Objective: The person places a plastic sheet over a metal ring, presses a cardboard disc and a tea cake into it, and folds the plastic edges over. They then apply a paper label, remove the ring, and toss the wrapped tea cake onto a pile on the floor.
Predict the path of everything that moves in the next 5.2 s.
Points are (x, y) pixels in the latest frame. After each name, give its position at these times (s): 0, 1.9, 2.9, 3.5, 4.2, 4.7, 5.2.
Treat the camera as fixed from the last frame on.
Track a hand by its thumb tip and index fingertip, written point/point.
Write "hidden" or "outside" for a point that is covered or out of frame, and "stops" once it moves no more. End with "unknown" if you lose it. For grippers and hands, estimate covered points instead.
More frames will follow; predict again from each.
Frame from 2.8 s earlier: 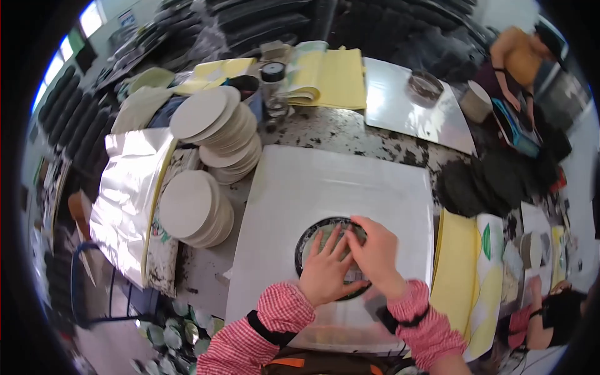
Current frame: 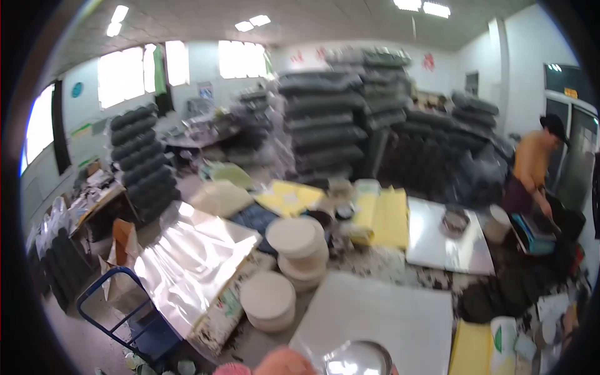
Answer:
metal ring mold: (357, 363) (374, 349) stops
dark round tea cake: hidden hidden (390, 330) (377, 344) (369, 350) (374, 346) (377, 344)

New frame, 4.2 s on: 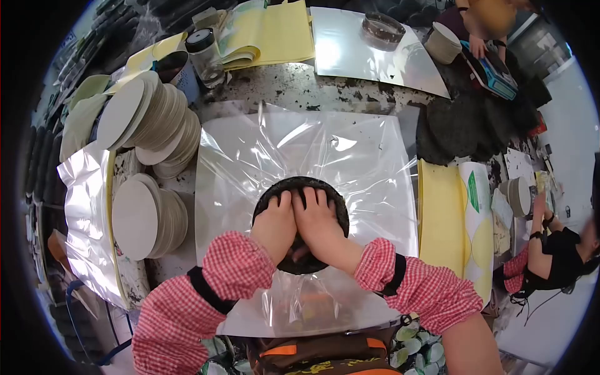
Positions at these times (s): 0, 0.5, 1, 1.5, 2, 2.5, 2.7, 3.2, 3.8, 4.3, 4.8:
clear plastic sheet: (305, 220) (305, 220) (305, 220) (299, 191) (294, 234) (309, 227) (311, 228) (314, 230) (316, 230) (317, 232) (325, 190)
round green paper label: hidden hidden hidden hidden hidden (489, 185) (489, 185) (484, 191) (479, 189) (526, 162) (306, 234)
yellow label backing sheet: (476, 230) (476, 230) (476, 230) (476, 230) (476, 230) (476, 230) (485, 232) (483, 233) (473, 219) (488, 234) (488, 234)
left hand: (283, 239)/(283, 205) (287, 266)/(284, 262) (202, 254)/(197, 238) (302, 252)/(282, 228) (302, 238)/(285, 218) (324, 255)/(310, 207) (326, 256)/(315, 207) (328, 254)/(316, 207) (328, 253)/(314, 206) (332, 253)/(316, 206) (322, 257)/(323, 223)
right hand: (303, 250)/(294, 194) (315, 259)/(322, 253) (443, 222)/(445, 207) (313, 234)/(336, 196) (307, 228)/(304, 209) (387, 217)/(387, 212) (465, 198)/(467, 197) (470, 192)/(470, 194) (471, 183)/(478, 187) (493, 198)/(496, 186) (303, 262)/(316, 203)

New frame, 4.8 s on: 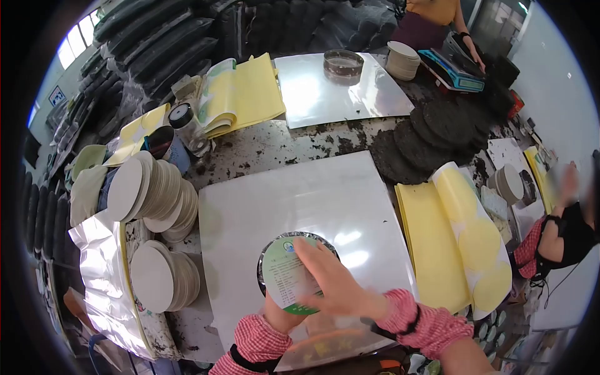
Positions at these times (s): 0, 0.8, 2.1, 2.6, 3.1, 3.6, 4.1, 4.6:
metal ring mold: (299, 272) (301, 292) (301, 303) (301, 291) (300, 271) stops
dark round tea cake: (299, 270) (291, 289) hidden hidden hidden hidden hidden hidden
dark round tea cake: hidden hidden hidden hidden (440, 128) (430, 135) (397, 131) (291, 260)
clear plastic sheet: (305, 236) (279, 246) hidden hidden hidden hidden hidden hidden
clear plastic sheet: hidden hidden hidden hidden (309, 229) (309, 229) (308, 247) (295, 274)
round cardboard disc: (152, 278) (152, 278) (152, 278) (152, 278) (147, 277) (141, 275) (295, 266) hidden
left hand: (314, 292)/(310, 263) (298, 315)/(298, 295) (230, 347)/(233, 337) unknown
right hand: (296, 298)/(299, 248) (330, 280)/(319, 272) (326, 343)/(333, 330) unknown

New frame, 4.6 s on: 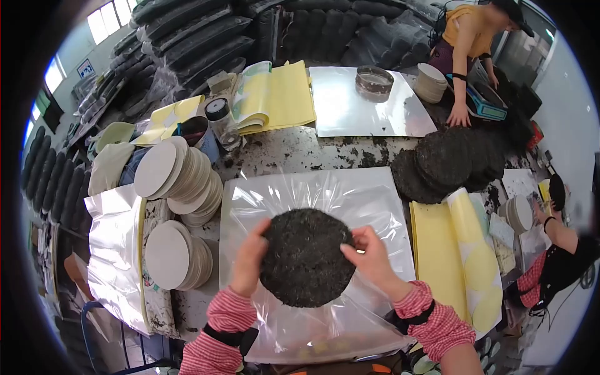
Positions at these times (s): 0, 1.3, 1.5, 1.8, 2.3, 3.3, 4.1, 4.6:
dark round tea cake: (306, 257) (309, 258) (309, 261) (313, 276) (314, 277) (322, 267) (319, 281) (324, 283)
clear plastic sheet: (314, 272) (314, 272) (314, 272) (314, 272) (327, 273) (319, 261) (328, 279) (341, 284)
yellow label backing sheet: (475, 258) (475, 258) (475, 258) (475, 258) (475, 258) (475, 258) (471, 243) (479, 263)
left hand: (276, 250)/(278, 228) (304, 289)/(297, 284) (264, 276)/(261, 264) (254, 299)/(247, 279) (318, 316)/(310, 296) (316, 279)/(306, 260) (329, 303)/(327, 264) (319, 287)/(326, 261)
right hand: (347, 245)/(354, 229) (318, 282)/(331, 278) (297, 278)/(292, 255) (299, 300)/(282, 269) (403, 283)/(411, 264) (307, 293)/(300, 272) (454, 252)/(463, 250) (467, 310)/(473, 306)

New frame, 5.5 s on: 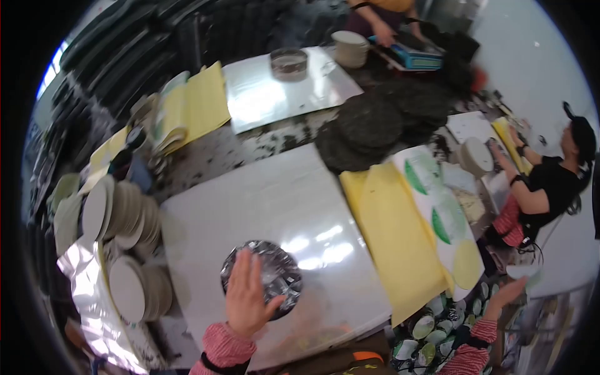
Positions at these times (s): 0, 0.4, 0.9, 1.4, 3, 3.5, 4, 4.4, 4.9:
metal ring mold: (262, 280) (262, 280) (262, 280) (263, 288) hidden (246, 263) stops
dark round tea cake: (262, 280) (261, 280) (257, 277) (256, 293) hidden hidden hidden hidden hidden
dark round tea cake: (369, 122) (369, 122) (369, 122) (369, 122) (369, 122) (369, 122) (368, 121) (331, 124) (242, 258)
clear plastic sheet: (267, 277) (257, 243) (255, 244) (246, 251) hidden hidden hidden hidden hidden
clear plastic sheet: hidden hidden hidden hidden hidden hidden (266, 246) (260, 253) (259, 263)
round cardboard disc: (127, 291) (127, 291) (127, 291) (127, 291) (127, 291) (127, 291) (123, 285) (245, 261) hidden
round green paper label: (525, 275) (253, 282) (256, 270) (251, 286) hidden hidden hidden hidden hidden
left hand: (277, 294)/(256, 258) (281, 300)/(274, 271) (247, 286)/(235, 262) (254, 315)/(245, 297) unknown
right hand: (510, 278)/(509, 272) (271, 319)/(269, 270) (247, 302)/(231, 271) (295, 274)/(287, 264) unknown

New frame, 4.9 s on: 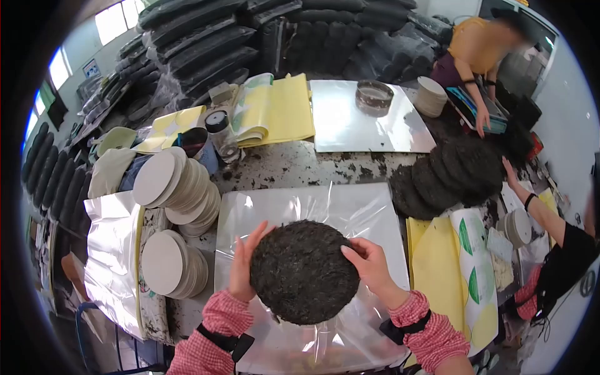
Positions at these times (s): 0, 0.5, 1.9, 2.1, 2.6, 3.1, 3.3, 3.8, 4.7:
dark round tea cake: (304, 272) (304, 276) (309, 277) (309, 277) (309, 277) (314, 282) stops
clear plastic sheet: (314, 281) (314, 281) (314, 281) (309, 283) (320, 248) (320, 265) (313, 278) (323, 285) (324, 285)
round green paper label: (479, 281) (479, 281) (479, 281) (479, 281) (479, 281) (479, 281) (479, 281) (479, 281) (395, 289)
left hand: (297, 273)/(297, 244) (288, 272)/(289, 248) (236, 306)/(231, 289) (288, 319)/(276, 285) (302, 297)/(294, 283) (319, 292)/(311, 270) (318, 292)/(311, 274) (326, 304)/(331, 273) (326, 294)/(330, 270)
right hand: (343, 249)/(339, 245) (306, 301)/(306, 265) (410, 266)/(412, 252) (342, 305)/(351, 273) (316, 290)/(354, 250) (334, 264)/(334, 243) (311, 303)/(306, 292) (415, 290)/(417, 287) (389, 305)/(415, 275)

